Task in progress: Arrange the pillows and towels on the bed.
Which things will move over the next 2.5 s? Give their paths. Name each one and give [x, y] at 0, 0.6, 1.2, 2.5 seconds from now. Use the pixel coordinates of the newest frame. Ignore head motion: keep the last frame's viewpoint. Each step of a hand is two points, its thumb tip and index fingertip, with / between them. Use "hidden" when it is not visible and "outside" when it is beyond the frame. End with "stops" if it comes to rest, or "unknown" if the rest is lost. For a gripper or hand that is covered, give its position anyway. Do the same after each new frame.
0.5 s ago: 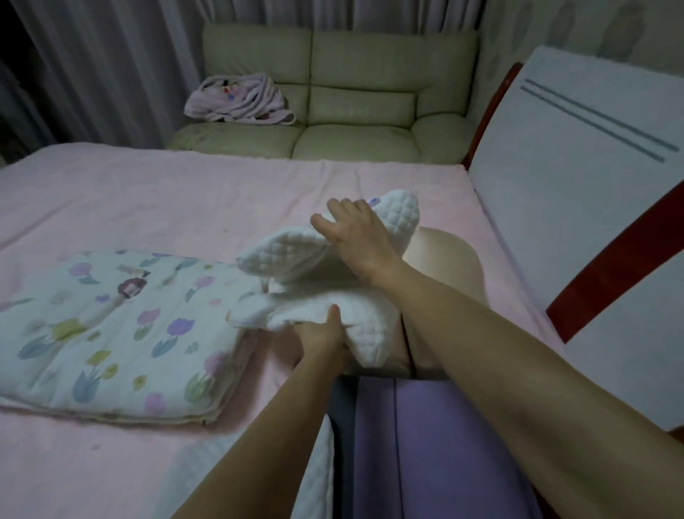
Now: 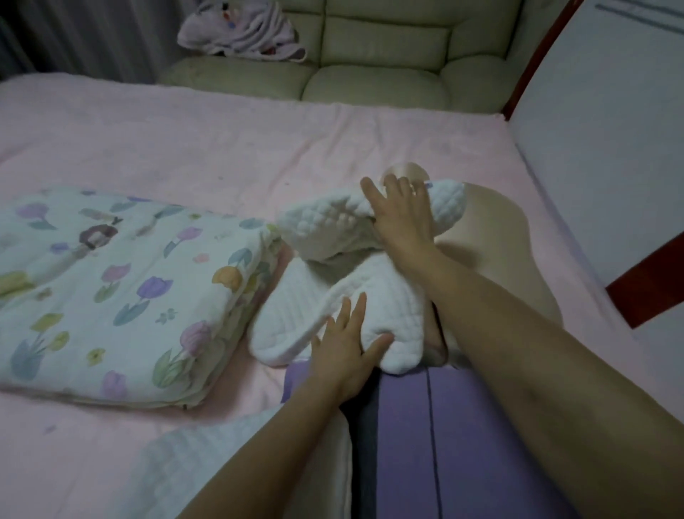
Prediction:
white quilted pillow towel: [347, 273] [342, 266] [339, 267] [329, 313]
white quilted pillow towel: [198, 476] [198, 476] [198, 476] outside
left hand: [389, 332]/[360, 289] [380, 327]/[355, 290] [380, 338]/[354, 296] outside
right hand: [376, 214]/[367, 179] [372, 245]/[405, 224] [377, 288]/[383, 259] outside

